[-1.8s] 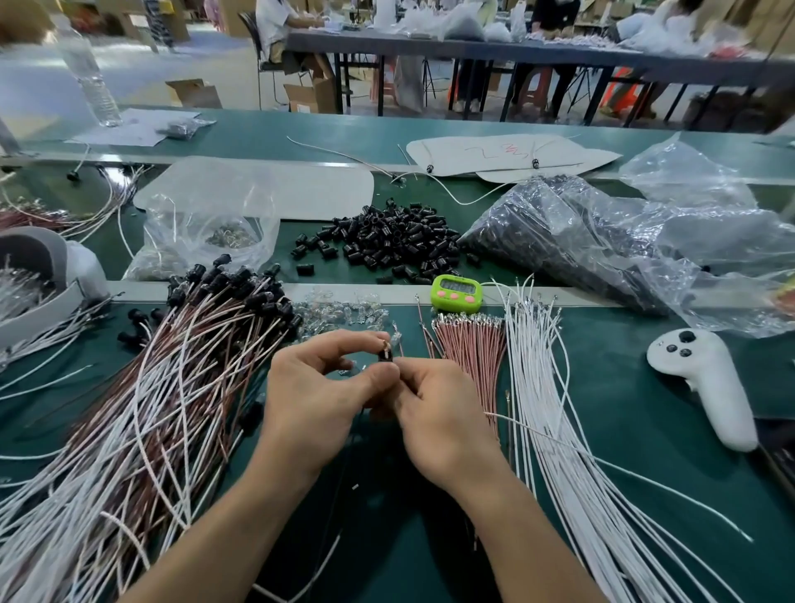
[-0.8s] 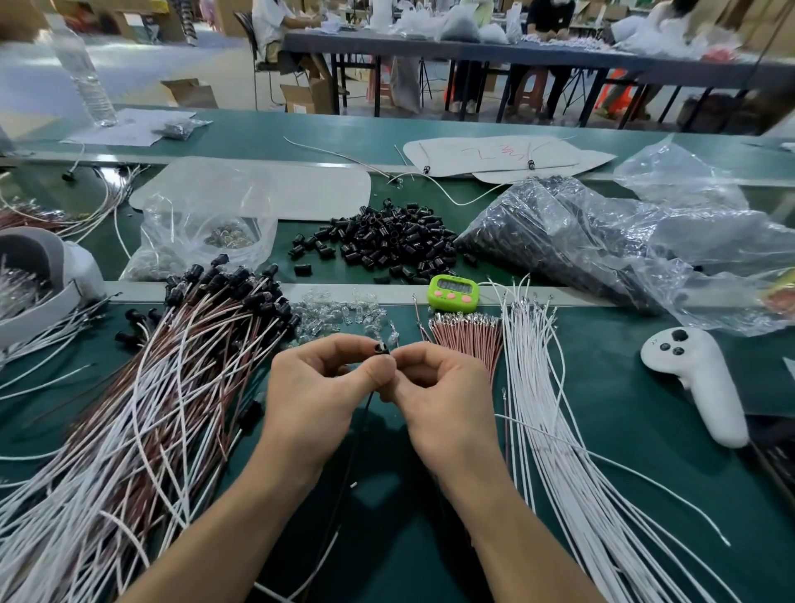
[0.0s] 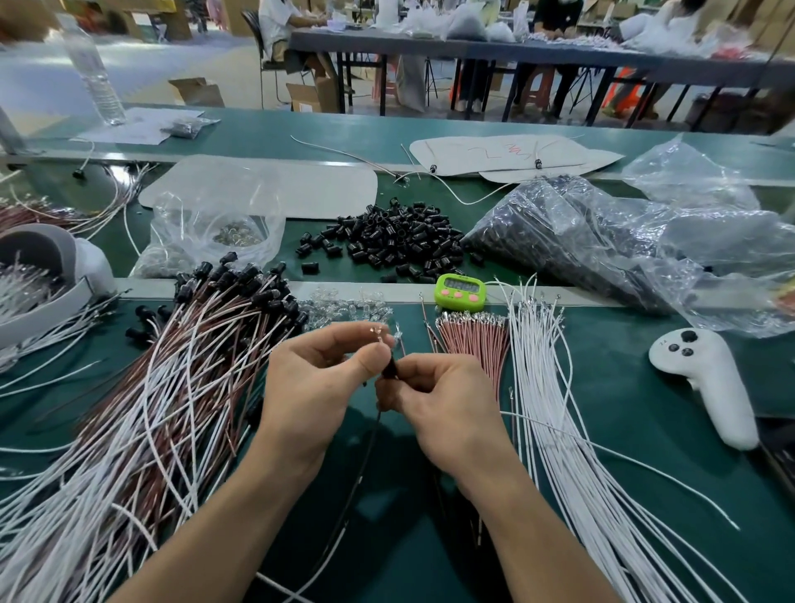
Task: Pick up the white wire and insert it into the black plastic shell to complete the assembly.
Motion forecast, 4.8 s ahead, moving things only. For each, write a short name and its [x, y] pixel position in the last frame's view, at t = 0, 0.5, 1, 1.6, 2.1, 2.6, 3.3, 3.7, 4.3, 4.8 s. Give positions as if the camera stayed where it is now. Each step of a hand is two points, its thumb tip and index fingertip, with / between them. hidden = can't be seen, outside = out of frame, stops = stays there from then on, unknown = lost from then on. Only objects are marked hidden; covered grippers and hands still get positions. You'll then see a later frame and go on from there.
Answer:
black plastic shell: [389, 368] [381, 366] [380, 364] [373, 366] [380, 364] [372, 369] [366, 373] [367, 375] [379, 397] [381, 404]
red wire: [368, 458] [375, 458] [371, 456] [365, 457] [361, 455] [356, 459] [359, 458] [359, 459] [360, 466] [361, 474]
white wire: [578, 440] [574, 440] [575, 445] [572, 459] [542, 464] [532, 454] [429, 419] [446, 424] [453, 431] [457, 435]
small clear bulb: [397, 338] [397, 338] [397, 338] [397, 338] [397, 338] [397, 338] [395, 335] [393, 334] [392, 346] [397, 358]
left hand: [397, 354]/[388, 332] [376, 343]/[368, 329] [378, 341]/[367, 327] [367, 337]/[360, 326] [375, 345]/[365, 330] [374, 345]/[364, 326] [371, 341]/[365, 331] [373, 345]/[367, 339] [397, 369]/[391, 356] [398, 366]/[392, 354]
right hand: [377, 383]/[372, 387] [370, 384]/[366, 380] [366, 383]/[381, 376] [373, 389]/[365, 389] [373, 381]/[373, 387] [368, 392]/[368, 397] [405, 339]/[391, 331] [401, 323]/[390, 336] [400, 335]/[393, 338] [402, 345]/[395, 349]

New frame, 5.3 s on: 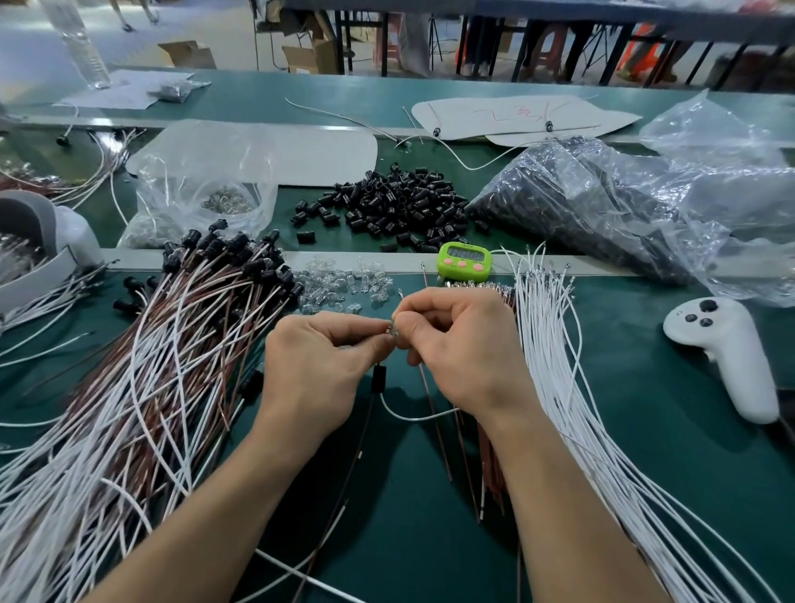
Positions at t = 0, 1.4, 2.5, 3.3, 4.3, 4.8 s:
small clear bulb: [393, 329] [396, 332] [393, 341] [380, 315] [388, 325] [390, 327]
left hand: [397, 339]/[393, 319] [392, 338]/[388, 323] [389, 346]/[395, 333] [380, 326]/[385, 326] stops
right hand: [401, 315]/[393, 325] [402, 317]/[397, 322] [402, 322]/[394, 331] [392, 330]/[390, 326] [384, 342]/[393, 338] [384, 339]/[391, 338]

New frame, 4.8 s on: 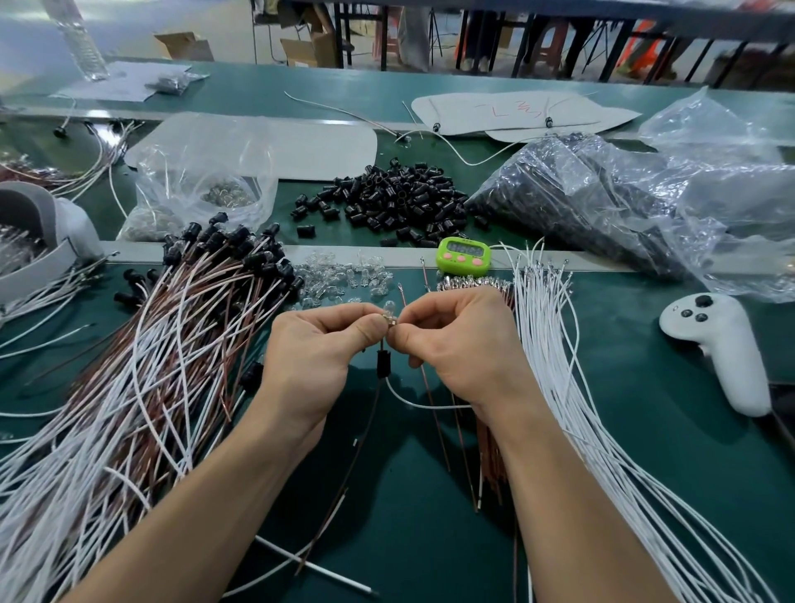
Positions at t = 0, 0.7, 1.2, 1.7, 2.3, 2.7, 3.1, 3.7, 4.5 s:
black plastic shell: [384, 363] [378, 376] [376, 385] [362, 402] [386, 340] [388, 318] [388, 319] [403, 333] [403, 321]
red wire: [360, 443] [356, 449] [353, 456] [337, 468] [326, 413] [332, 372] [330, 371] [337, 390] [320, 414]
white wire: [465, 407] [478, 417] [482, 424] [488, 448] [496, 427] [489, 438] [332, 461] [320, 460] [319, 459]
small clear bulb: [390, 318] [394, 324] [399, 338] [399, 347] [433, 303] [420, 296] [418, 292] [422, 314] [414, 314]
left hand: [385, 321]/[390, 314] [388, 336]/[391, 332] [392, 349]/[400, 342] [403, 371]/[396, 362] [403, 364]/[400, 351] [384, 327]/[400, 332] [382, 313]/[402, 325] [398, 324]/[399, 349] [395, 315]/[397, 345]
right hand: [384, 331]/[390, 330] [391, 344]/[394, 343] [389, 355]/[401, 341] [393, 363]/[386, 345] [416, 323]/[418, 306] [406, 315]/[408, 298] [406, 318]/[407, 301] [411, 336]/[409, 322] [414, 326]/[398, 313]

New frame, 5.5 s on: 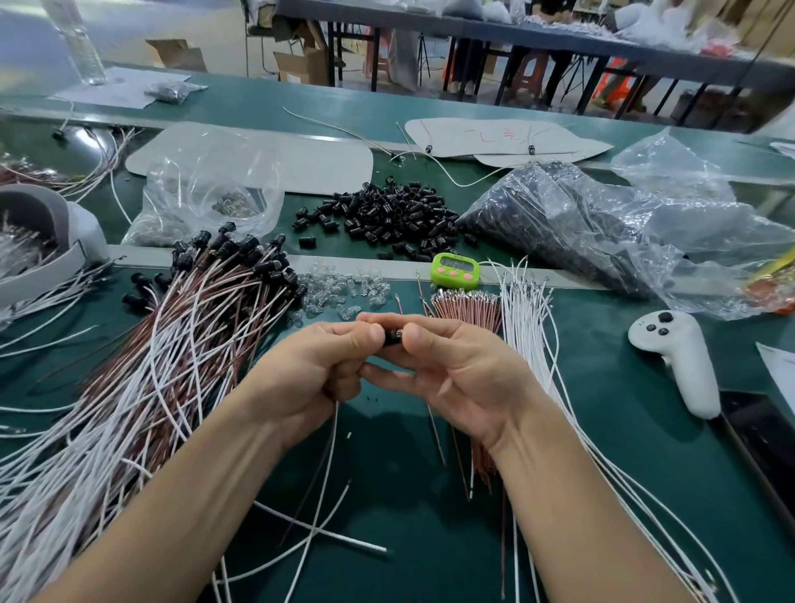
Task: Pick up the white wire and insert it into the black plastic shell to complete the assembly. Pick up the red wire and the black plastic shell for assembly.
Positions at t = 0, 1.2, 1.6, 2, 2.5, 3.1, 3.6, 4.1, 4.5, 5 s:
black plastic shell: [393, 336] [404, 321] [481, 263] [395, 214] [241, 245] hidden hidden hidden hidden hidden
red wire: [330, 435] [333, 413] [384, 323] [287, 269] [140, 335] hidden hidden hidden hidden hidden
white wire: [330, 458] [337, 443] [330, 393] [213, 351] [112, 367] hidden hidden hidden hidden hidden
red wire: hidden hidden hidden hidden hidden [414, 407] [414, 407] [412, 407] [412, 421] [477, 256]
left hand: [379, 331]/[375, 364] [394, 311]/[391, 354] [381, 317]/[403, 338] [264, 269]/[284, 297] [75, 350]/[73, 374] [305, 315]/[308, 294] [398, 350]/[403, 343] [383, 367]/[406, 362] [375, 364]/[386, 380] [392, 323]/[413, 322]
right hand: [398, 333]/[364, 327] [394, 331]/[389, 323] [479, 268]/[468, 264] [385, 215]/[388, 223] [229, 246]/[251, 250] [408, 330]/[447, 328] [428, 363]/[446, 354] [416, 382]/[428, 354] [399, 380]/[436, 392] [420, 290]/[420, 300]

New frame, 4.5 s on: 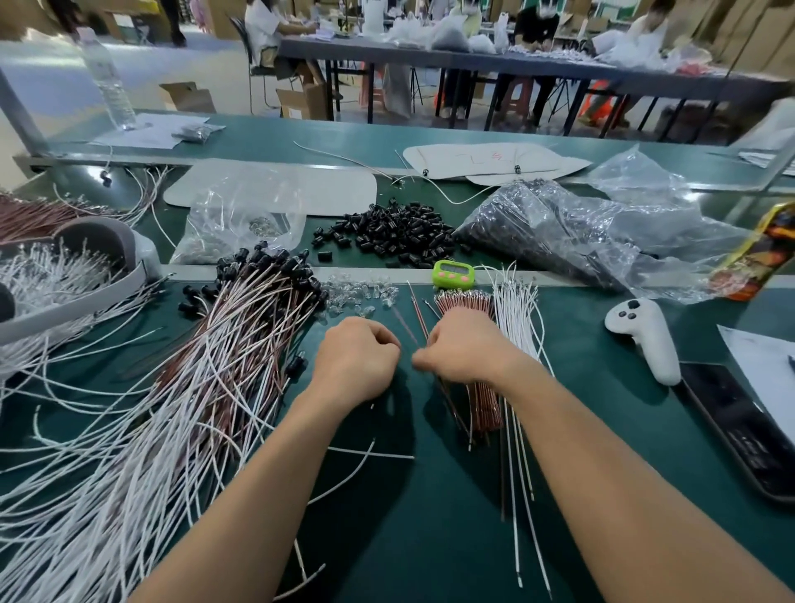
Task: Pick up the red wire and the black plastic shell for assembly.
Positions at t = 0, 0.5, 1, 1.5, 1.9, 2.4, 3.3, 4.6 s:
red wire: [425, 358] [463, 245] [434, 266] [438, 252] [447, 254] [457, 252] [457, 257] [440, 271]
black plastic shell: hidden hidden hidden hidden [380, 276] [373, 325] [381, 331] [443, 288]
left hand: [390, 349]/[400, 360] [403, 313]/[420, 312] [383, 271]/[387, 274] [391, 260]/[403, 265] [396, 291]/[399, 272] [382, 333]/[385, 321] [393, 338]/[394, 303] [371, 335]/[393, 322]
right hand: [410, 360]/[441, 367] [424, 286]/[425, 293] [412, 298]/[412, 301] [403, 319]/[402, 311] [407, 310]/[409, 304] [412, 292]/[416, 294] [409, 299]/[414, 301] [448, 278]/[446, 283]

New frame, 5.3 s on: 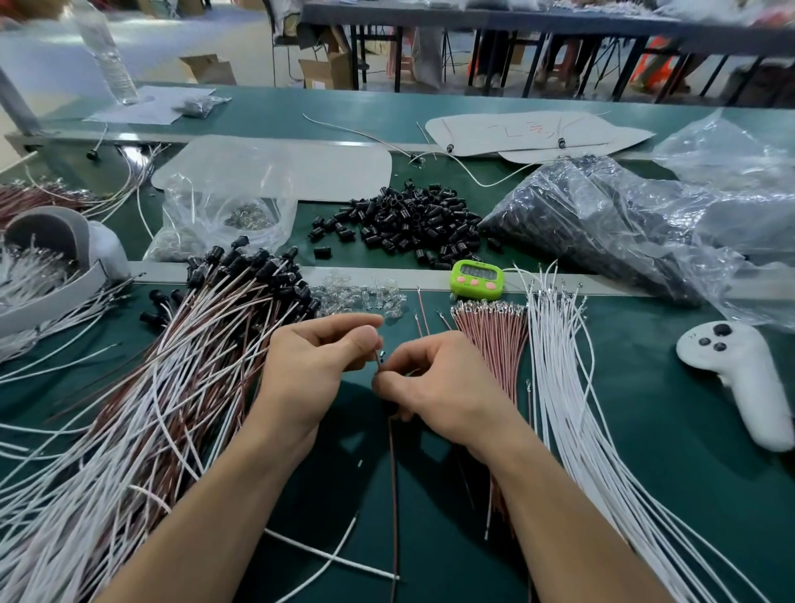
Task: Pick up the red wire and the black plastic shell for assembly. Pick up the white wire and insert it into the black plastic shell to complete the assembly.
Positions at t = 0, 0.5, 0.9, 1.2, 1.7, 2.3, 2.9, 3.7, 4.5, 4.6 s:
red wire: [394, 472] [400, 476] [398, 476] [397, 472] [397, 476] [401, 473] [389, 467] [316, 489] [322, 496] [327, 494]
black plastic shell: [386, 377] [396, 387] [394, 378] [387, 366] [392, 370] [397, 372] [392, 371] [371, 357] [351, 362] [349, 361]
white wire: hidden hidden hidden hidden hidden [586, 367] [402, 341] [418, 314] [394, 298] [367, 304]
left hand: [374, 336]/[382, 322] [377, 341]/[377, 328] [379, 343]/[385, 340] [375, 334]/[377, 332] [382, 337]/[384, 334] [385, 340]/[389, 336] [391, 332]/[402, 326] [371, 339]/[386, 336] [344, 319]/[356, 313] [342, 318]/[354, 311]
right hand: [379, 383]/[376, 389] [381, 362]/[381, 365] [384, 349]/[386, 350] [409, 321]/[414, 344] [540, 382]/[565, 392] [556, 315]/[557, 330] [430, 306]/[428, 290] [389, 345]/[385, 347] [369, 358]/[366, 362] [349, 367]/[352, 376]

